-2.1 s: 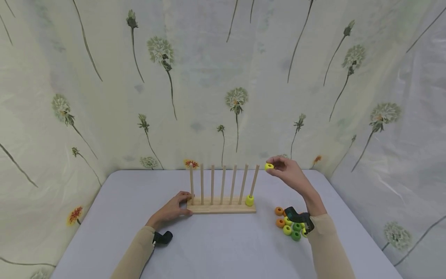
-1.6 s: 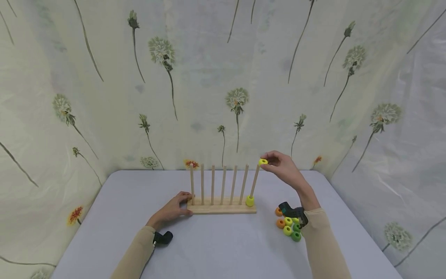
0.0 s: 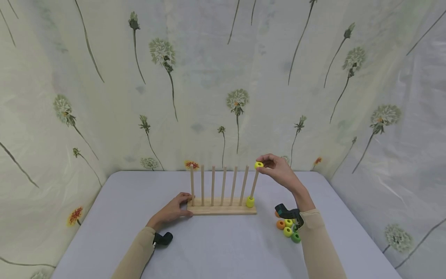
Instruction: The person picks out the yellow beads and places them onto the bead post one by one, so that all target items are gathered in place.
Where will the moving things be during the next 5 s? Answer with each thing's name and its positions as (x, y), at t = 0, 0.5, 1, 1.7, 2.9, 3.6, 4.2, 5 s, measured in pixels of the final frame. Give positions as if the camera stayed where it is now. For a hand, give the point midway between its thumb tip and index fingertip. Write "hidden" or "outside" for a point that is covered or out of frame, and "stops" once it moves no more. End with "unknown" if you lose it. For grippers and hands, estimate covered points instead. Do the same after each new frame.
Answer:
yellow bead: (259, 165) (259, 166) (251, 196) stops
right hand: (264, 165) (264, 165) (265, 166) (272, 168) (302, 199) (314, 217) (314, 227) (310, 229)

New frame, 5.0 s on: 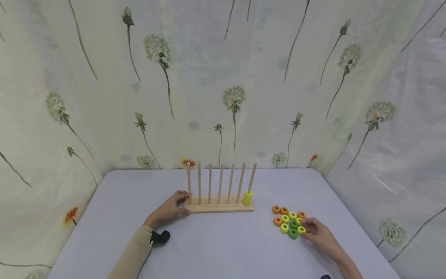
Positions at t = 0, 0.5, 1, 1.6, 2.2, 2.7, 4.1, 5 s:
yellow bead: (301, 230) (301, 231) (301, 230) (299, 223) (285, 211) (277, 192) (261, 162) (257, 161)
right hand: (307, 226) (306, 227) (306, 226) (303, 220) (290, 206) (283, 190) (268, 161) (263, 160)

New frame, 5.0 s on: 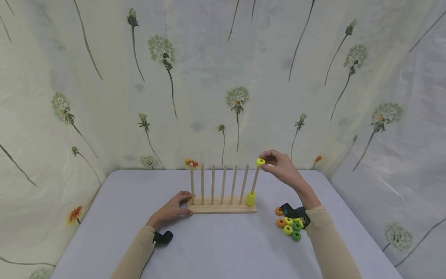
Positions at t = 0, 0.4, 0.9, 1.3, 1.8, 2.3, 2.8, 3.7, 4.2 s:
yellow bead: (261, 162) (260, 164) (252, 191) stops
right hand: (267, 161) (266, 162) (266, 162) (267, 163) (267, 162) (271, 164) (284, 171) (307, 199) (312, 213)

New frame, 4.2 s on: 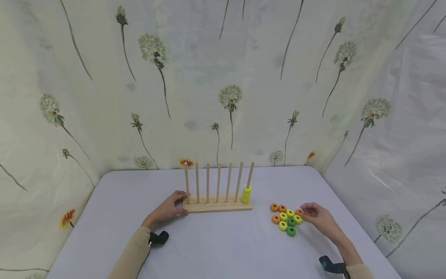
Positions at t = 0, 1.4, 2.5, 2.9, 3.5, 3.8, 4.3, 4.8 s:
yellow bead: (298, 219) (297, 219) (298, 217) (296, 213) (290, 203) (286, 196) (276, 181) (270, 168)
orange bead: (299, 212) (296, 209) (292, 205) stops
right hand: (306, 208) (303, 214) (303, 215) (302, 210) (295, 200) (292, 193) (282, 179) (275, 166)

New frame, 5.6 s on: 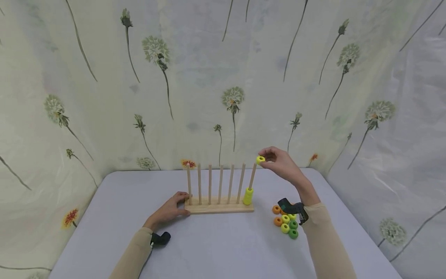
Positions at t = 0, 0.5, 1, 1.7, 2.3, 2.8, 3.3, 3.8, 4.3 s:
yellow bead: (261, 160) (257, 161) (255, 163) (254, 165) (250, 187) stops
right hand: (267, 159) (263, 160) (262, 162) (261, 162) (261, 162) (267, 163) (276, 170) (290, 183) (297, 195)

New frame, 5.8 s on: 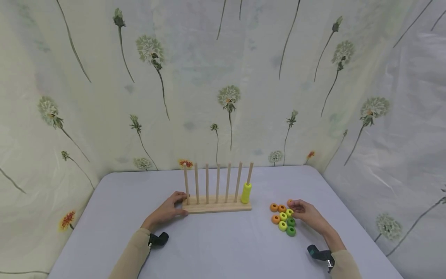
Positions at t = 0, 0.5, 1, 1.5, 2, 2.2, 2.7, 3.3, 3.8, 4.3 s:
yellow bead: (289, 212) (289, 212) (289, 212) (291, 212) (292, 210) (293, 209) (290, 203) (283, 193) (277, 181) (271, 170)
right hand: (295, 208) (294, 209) (294, 209) (295, 209) (297, 207) (297, 206) (295, 200) (289, 190) (284, 179) (277, 168)

